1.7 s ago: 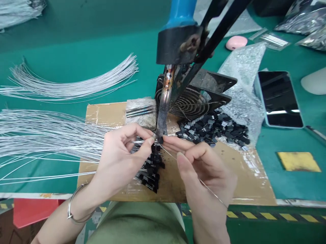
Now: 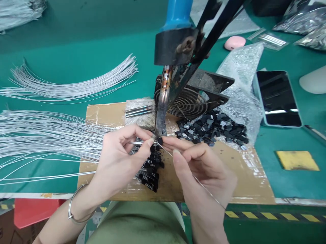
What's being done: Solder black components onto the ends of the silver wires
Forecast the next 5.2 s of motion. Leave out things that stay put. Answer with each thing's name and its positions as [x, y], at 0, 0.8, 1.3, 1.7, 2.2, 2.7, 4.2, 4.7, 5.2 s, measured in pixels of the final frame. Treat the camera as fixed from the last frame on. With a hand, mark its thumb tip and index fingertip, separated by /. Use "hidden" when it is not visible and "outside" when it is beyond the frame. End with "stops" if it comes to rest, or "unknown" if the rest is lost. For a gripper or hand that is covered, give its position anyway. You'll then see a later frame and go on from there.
thin solder wire: [197, 180] [190, 184] [188, 184] [188, 184] [188, 184] [188, 183] [241, 174] [242, 173] [220, 180]
pair of silver wires: hidden hidden hidden hidden hidden hidden [113, 82] [101, 63] [57, 95]
left hand: [154, 141]/[152, 146] [154, 141]/[153, 146] [154, 141]/[153, 146] [154, 142]/[153, 148] [153, 143]/[153, 148] [152, 143]/[154, 149] [114, 90]/[117, 91] [101, 69]/[101, 70] [72, 85]/[68, 94]
right hand: [173, 153]/[178, 166] [172, 154]/[174, 166] [169, 156]/[172, 167] [169, 155]/[171, 166] [168, 155]/[171, 166] [168, 154]/[170, 165] [219, 138]/[225, 150] [217, 138]/[224, 150] unknown

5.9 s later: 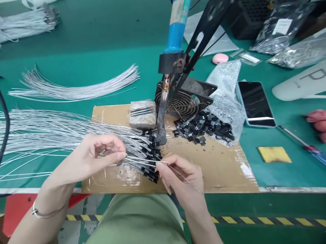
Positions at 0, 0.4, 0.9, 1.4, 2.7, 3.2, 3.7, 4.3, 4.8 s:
thin solder wire: [182, 176] [182, 178] [183, 169] [187, 169] [180, 161] stops
pair of silver wires: [127, 158] [130, 159] [139, 157] [140, 152] [139, 153] [138, 154] [138, 154] [137, 151] [139, 153]
left hand: [128, 154]/[122, 163] [131, 158]/[130, 161] [153, 155]/[149, 164] [153, 151]/[150, 157] [151, 151]/[149, 160] [151, 151]/[149, 159] [152, 151]/[151, 159] [150, 149]/[149, 156] [150, 152]/[150, 158]
right hand: [156, 162]/[159, 173] [155, 165]/[160, 178] [170, 154]/[165, 164] [169, 152]/[159, 152] [161, 153]/[156, 156] [159, 152]/[156, 158] [161, 151]/[157, 155] [158, 153]/[156, 152] [158, 153]/[156, 155]

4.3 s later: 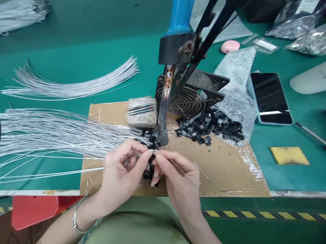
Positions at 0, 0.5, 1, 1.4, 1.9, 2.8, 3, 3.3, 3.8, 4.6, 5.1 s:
thin solder wire: [179, 167] [182, 167] [182, 167] [180, 169] [245, 173] [248, 186] [236, 176] [212, 167] [209, 168] [200, 168] [199, 168]
pair of silver wires: [135, 155] [137, 157] [138, 157] [140, 158] [139, 154] [138, 155] [139, 154] [140, 154] [141, 155] [144, 159] [144, 160]
small black component: hidden hidden hidden hidden [206, 139] [207, 148] [193, 151] [180, 148] [178, 149] [164, 159] [163, 160]
left hand: [150, 152]/[148, 160] [150, 155]/[150, 162] [151, 155]/[151, 162] [152, 154]/[152, 161] [149, 152]/[151, 156] [149, 153]/[150, 159] [150, 152]/[150, 158] [151, 153]/[151, 158] [152, 155]/[154, 161] [155, 159]/[157, 167] [156, 158]/[157, 166]
right hand: [159, 157]/[156, 156] [159, 158]/[157, 160] [161, 157]/[158, 159] [160, 157]/[156, 158] [210, 142]/[209, 137] [204, 153]/[206, 153] [196, 152]/[198, 153] [179, 150]/[180, 146] [179, 151]/[179, 147] [165, 159]/[162, 156] [164, 159]/[162, 155]

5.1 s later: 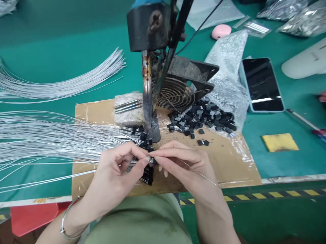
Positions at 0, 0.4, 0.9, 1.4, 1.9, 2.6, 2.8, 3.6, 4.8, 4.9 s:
thin solder wire: [190, 166] [194, 173] [186, 180] [182, 182] [182, 175] [185, 172] [184, 171] [183, 172] [181, 177] [181, 176]
pair of silver wires: [133, 161] [132, 159] [131, 152] [131, 149] [131, 143] [130, 139] stops
small black component: [153, 160] [153, 157] [150, 145] [149, 141] [150, 137] [150, 134] stops
left hand: [146, 158]/[147, 166] [148, 155]/[147, 163] [144, 148]/[144, 156] [145, 143]/[146, 151] [146, 139]/[144, 146] [144, 135]/[143, 141] stops
right hand: [155, 158]/[151, 156] [168, 149]/[153, 145] [174, 156]/[171, 165] [164, 156]/[167, 168] [162, 150]/[166, 161] [163, 148]/[167, 158] [163, 147]/[167, 158] [161, 147]/[165, 159] stops

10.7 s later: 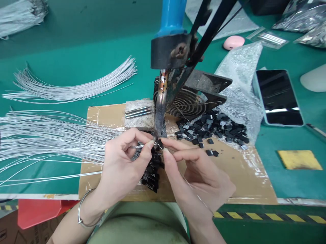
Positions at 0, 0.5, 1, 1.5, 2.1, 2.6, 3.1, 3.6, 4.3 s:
thin solder wire: [188, 183] [188, 183] [188, 183] [187, 181] [187, 181] [188, 179] [188, 176] stops

